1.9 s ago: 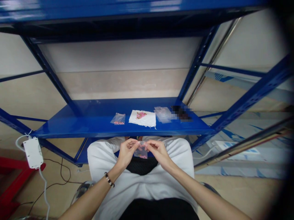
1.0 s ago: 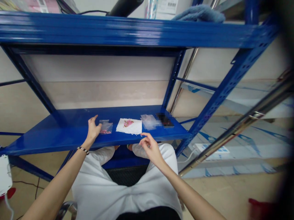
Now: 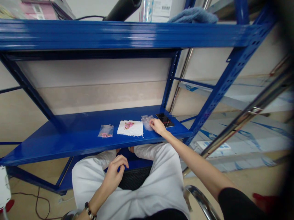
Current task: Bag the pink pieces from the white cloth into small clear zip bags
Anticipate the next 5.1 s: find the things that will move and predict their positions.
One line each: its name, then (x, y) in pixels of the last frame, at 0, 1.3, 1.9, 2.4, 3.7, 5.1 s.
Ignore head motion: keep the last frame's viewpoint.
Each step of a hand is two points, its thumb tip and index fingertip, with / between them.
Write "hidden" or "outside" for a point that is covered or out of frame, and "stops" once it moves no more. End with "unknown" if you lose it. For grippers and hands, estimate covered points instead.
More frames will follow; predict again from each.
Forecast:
small clear zip bag: (148, 123) (133, 154) (130, 155) (131, 155) (129, 157) (125, 154)
left hand: (124, 164)/(129, 169) (127, 153)/(130, 155) (129, 154)/(131, 154) (129, 156)/(133, 155) (130, 166)/(131, 162) (123, 159)/(121, 163)
right hand: (150, 124)/(150, 124) (137, 148)/(139, 143) (132, 154)/(133, 158) (132, 155)/(132, 159) (134, 160)/(131, 161) (130, 164)/(123, 159)

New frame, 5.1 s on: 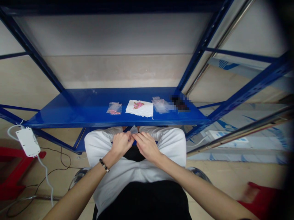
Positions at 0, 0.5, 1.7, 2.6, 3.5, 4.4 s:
small clear zip bag: (134, 132) (131, 133) (138, 146) (135, 142) (130, 135) (130, 135)
left hand: (131, 136)/(129, 139) (133, 136)/(132, 140) (142, 154)/(144, 147) (141, 145)/(139, 145) (139, 133)/(137, 132) (139, 134)/(137, 133)
right hand: (137, 141)/(132, 136) (140, 144)/(132, 138) (141, 150)/(137, 154) (141, 135)/(138, 137) (145, 104)/(144, 104) (144, 102)/(143, 103)

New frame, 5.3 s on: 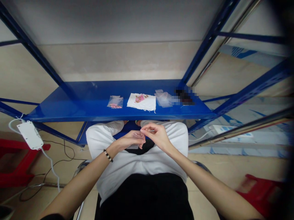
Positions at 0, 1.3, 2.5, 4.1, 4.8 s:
small clear zip bag: (136, 141) (133, 133) stops
left hand: (146, 142)/(145, 142) (140, 128)/(141, 129) (142, 132)/(142, 130) (140, 126)/(142, 127) (141, 126)/(143, 128)
right hand: (141, 130)/(141, 131) (148, 99)/(146, 98) (143, 124)/(144, 124) (148, 99)/(146, 100) (145, 96)/(144, 98)

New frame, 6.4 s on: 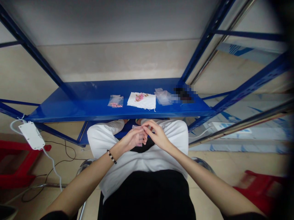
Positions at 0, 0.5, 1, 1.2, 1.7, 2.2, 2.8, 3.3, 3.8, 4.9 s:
small clear zip bag: (137, 136) (134, 131) (133, 129) (133, 129) (133, 129) (132, 130) (134, 133) (136, 137) (138, 141) (133, 131)
left hand: (144, 129)/(146, 132) (138, 121)/(143, 124) (136, 119)/(140, 121) (136, 119)/(141, 122) (137, 119)/(140, 122) (138, 120)/(141, 123) (141, 125)/(143, 128) (149, 136)/(148, 135) (147, 134)/(147, 138) (138, 122)/(142, 123)
right hand: (145, 127)/(142, 126) (148, 105)/(145, 103) (144, 96)/(143, 97) (145, 96)/(142, 97) (144, 96)/(143, 97) (144, 95)/(142, 96) (141, 118)/(142, 117) (141, 131)/(140, 131) (142, 130)/(141, 134) (145, 96)/(143, 97)

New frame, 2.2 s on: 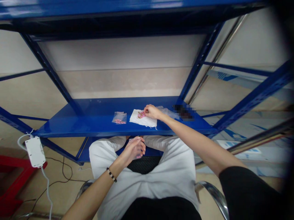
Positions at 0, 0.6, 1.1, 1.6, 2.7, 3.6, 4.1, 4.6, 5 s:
small clear zip bag: (136, 149) (138, 151) (139, 156) (141, 160) (136, 149) (134, 148) (140, 152) (137, 154) (137, 152)
left hand: (141, 139)/(144, 141) (144, 143)/(145, 146) (152, 155)/(151, 154) (150, 154)/(150, 158) (141, 141)/(145, 141) (141, 142)/(144, 141) (150, 154)/(149, 150) (147, 150)/(147, 150) (142, 143)/(146, 145)
right hand: (146, 113)/(144, 114) (144, 136)/(145, 136) (144, 150)/(143, 149) (145, 148)/(144, 153) (146, 114)/(144, 115) (147, 122)/(147, 122) (145, 145)/(144, 146) (144, 146)/(142, 148) (145, 142)/(143, 140)

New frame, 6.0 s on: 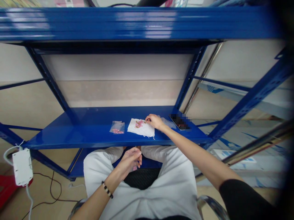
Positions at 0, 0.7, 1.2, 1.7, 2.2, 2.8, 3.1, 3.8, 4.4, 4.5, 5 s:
small clear zip bag: (133, 159) (136, 163) (137, 163) (137, 163) (140, 162) (141, 152) (137, 150) (139, 148) (137, 146) (138, 146) (136, 150)
left hand: (141, 152)/(140, 154) (147, 163)/(145, 160) (149, 166)/(146, 163) (147, 161)/(145, 159) (147, 161)/(147, 159) (149, 164)/(146, 157) (145, 158)/(140, 151) (143, 155)/(142, 155) (142, 155)/(141, 151) (142, 156)/(141, 152) (137, 149)/(138, 151)
right hand: (147, 121)/(146, 121) (143, 149)/(143, 148) (140, 160)/(140, 160) (142, 158)/(139, 156) (143, 154)/(144, 155) (146, 149)/(146, 143) (144, 153)/(145, 141) (145, 152)/(147, 141) (144, 154)/(146, 138) (144, 154)/(145, 140) (141, 159)/(140, 151)

